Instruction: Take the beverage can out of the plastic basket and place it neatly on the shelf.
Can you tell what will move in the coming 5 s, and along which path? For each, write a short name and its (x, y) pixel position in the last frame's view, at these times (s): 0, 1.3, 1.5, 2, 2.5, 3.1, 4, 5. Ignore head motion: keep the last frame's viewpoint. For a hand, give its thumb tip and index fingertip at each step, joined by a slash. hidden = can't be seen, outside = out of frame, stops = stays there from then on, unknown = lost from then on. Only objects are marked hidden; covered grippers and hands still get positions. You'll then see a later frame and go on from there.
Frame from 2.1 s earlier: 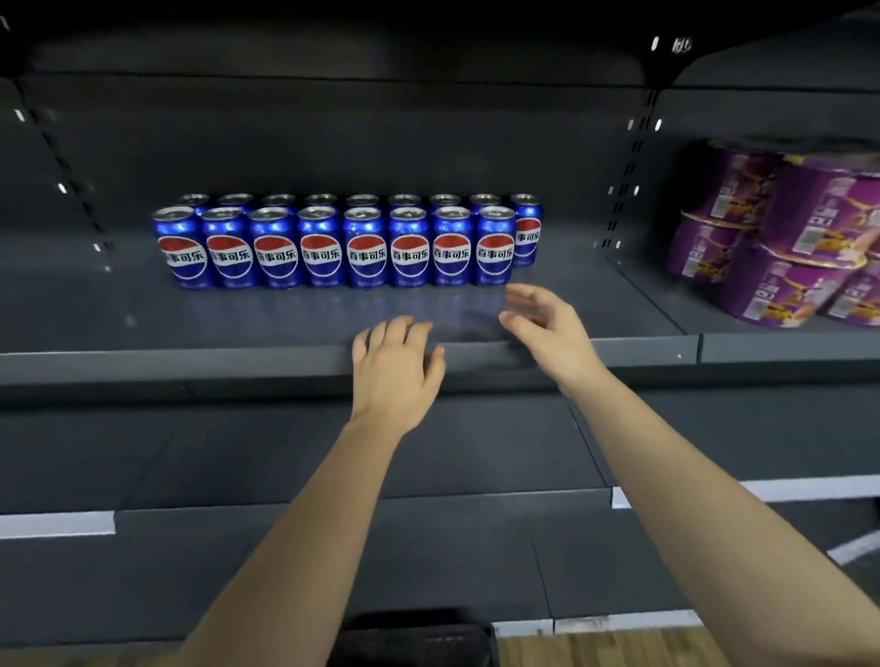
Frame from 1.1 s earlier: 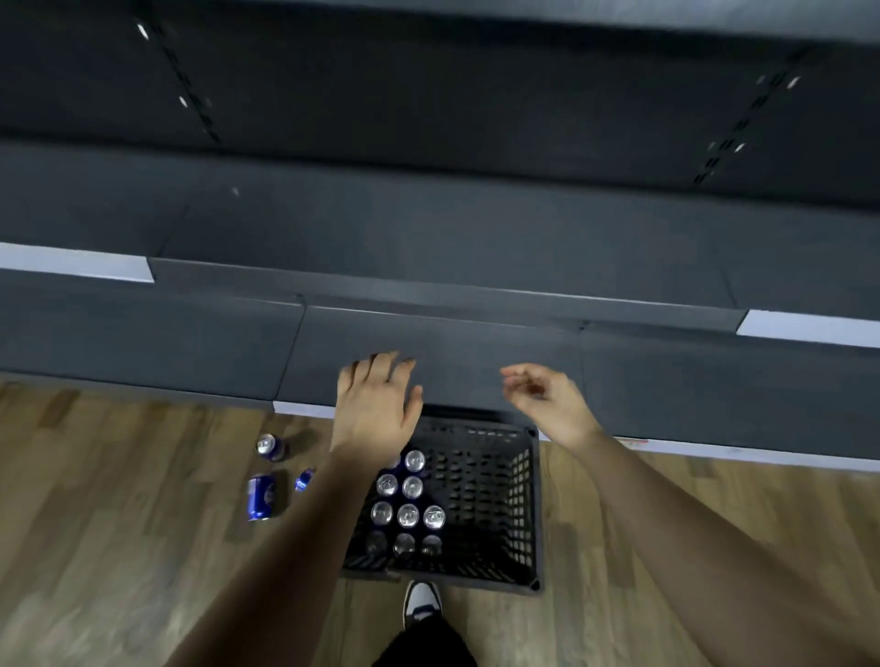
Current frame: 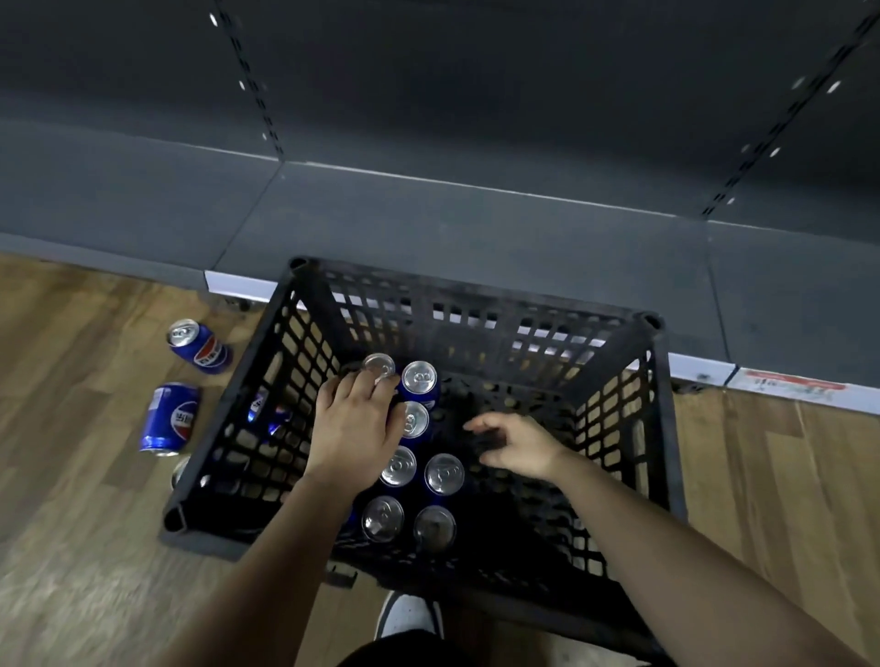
blue Pepsi can: (444, 477) (508, 369) (606, 104) hidden hidden hidden hidden hidden
left hand: (401, 405)/(389, 390) (403, 292)/(397, 283) outside/(421, 25) unknown
right hand: (483, 463)/(464, 431) (512, 420)/(499, 347) (609, 250)/(572, 152) unknown

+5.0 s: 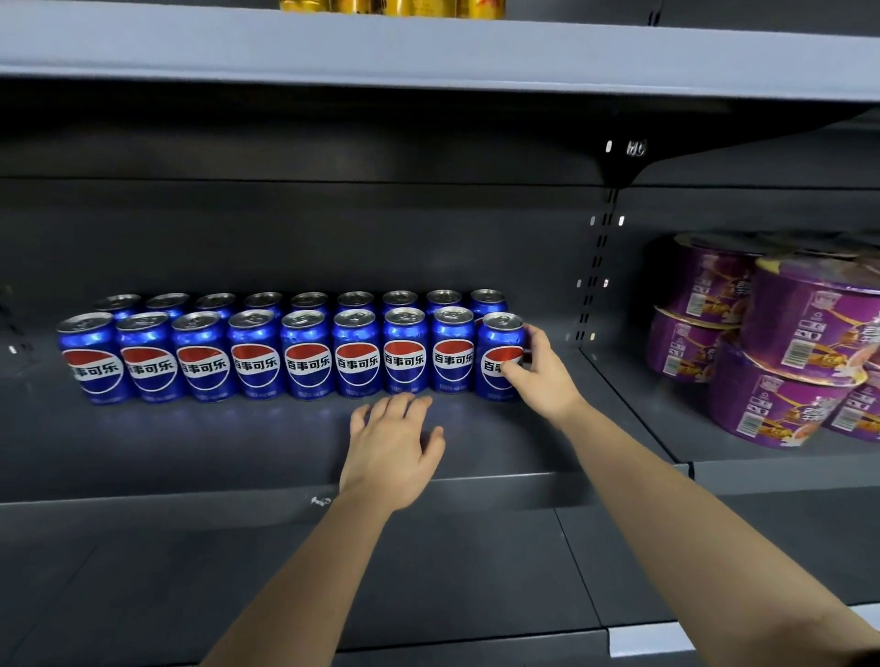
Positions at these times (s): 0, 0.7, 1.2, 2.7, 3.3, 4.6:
left hand: (437, 426)/(429, 394) (435, 427)/(423, 397) (403, 449)/(400, 414) outside outside outside
right hand: (504, 366)/(517, 327) (505, 357)/(509, 322) (504, 399)/(512, 363) outside outside outside

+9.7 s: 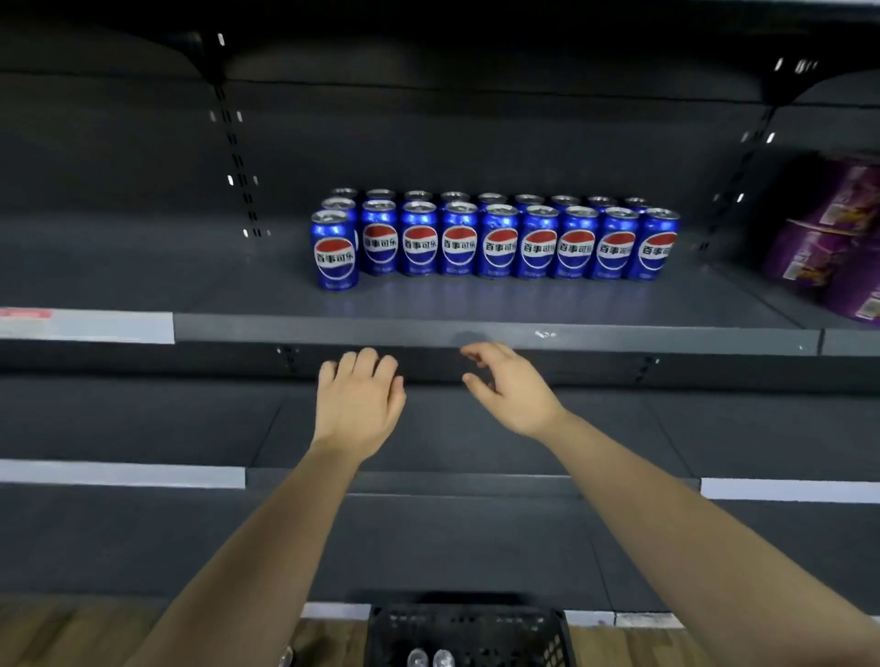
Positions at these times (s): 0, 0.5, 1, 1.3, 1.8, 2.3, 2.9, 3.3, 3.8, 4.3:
blue Pepsi can: (443, 659) (443, 659) (443, 659) (443, 659) (443, 659) (443, 659) outside (445, 666) (465, 644) (517, 554)
left hand: (393, 380)/(380, 382) (457, 555)/(436, 563) (421, 619)/(407, 623) outside/(398, 660) outside outside outside outside (431, 664)/(424, 654) (459, 580)/(447, 567)
right hand: (468, 376)/(464, 352) (547, 524)/(541, 496) (501, 606)/(498, 584) (478, 653)/(476, 634) outside/(467, 659) outside/(449, 653) outside/(441, 654) outside/(440, 652) (460, 653)/(462, 626) (510, 561)/(507, 534)

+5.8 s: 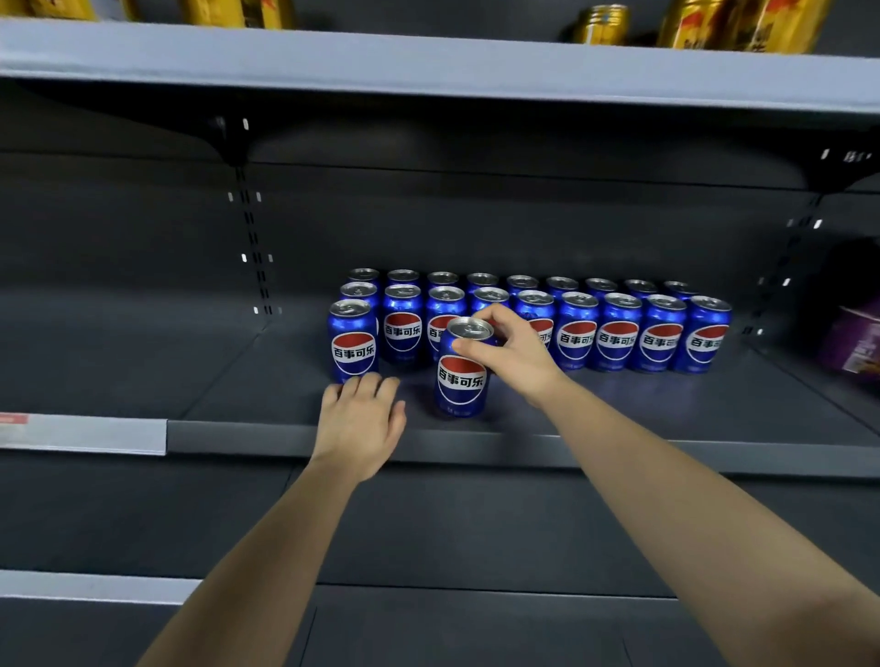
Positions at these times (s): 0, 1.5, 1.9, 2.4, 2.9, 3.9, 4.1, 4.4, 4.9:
blue Pepsi can: (465, 367) (404, 345) stops
left hand: (397, 400)/(389, 390) (396, 404)/(382, 407) (392, 400)/(381, 411) (400, 402)/(388, 414) (514, 504)/(491, 490) outside outside outside outside
right hand: (453, 347)/(470, 338) (396, 327)/(417, 307) (403, 328)/(427, 304) (496, 379)/(500, 370) (605, 479)/(595, 459) outside outside outside outside

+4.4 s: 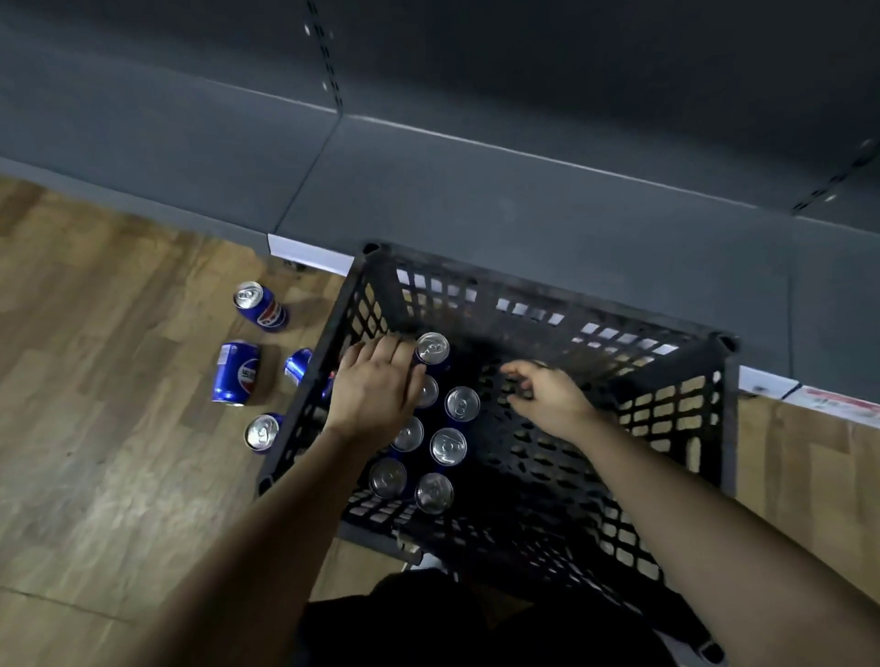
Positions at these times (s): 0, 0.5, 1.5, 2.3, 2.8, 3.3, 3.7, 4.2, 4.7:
blue Pepsi can: (462, 406) (461, 409) (640, 226) hidden hidden hidden hidden hidden hidden
left hand: (417, 367)/(406, 355) (418, 380)/(406, 367) (429, 231)/(414, 233) unknown
right hand: (510, 397)/(501, 371) (480, 433)/(468, 385) (552, 380)/(552, 272) unknown

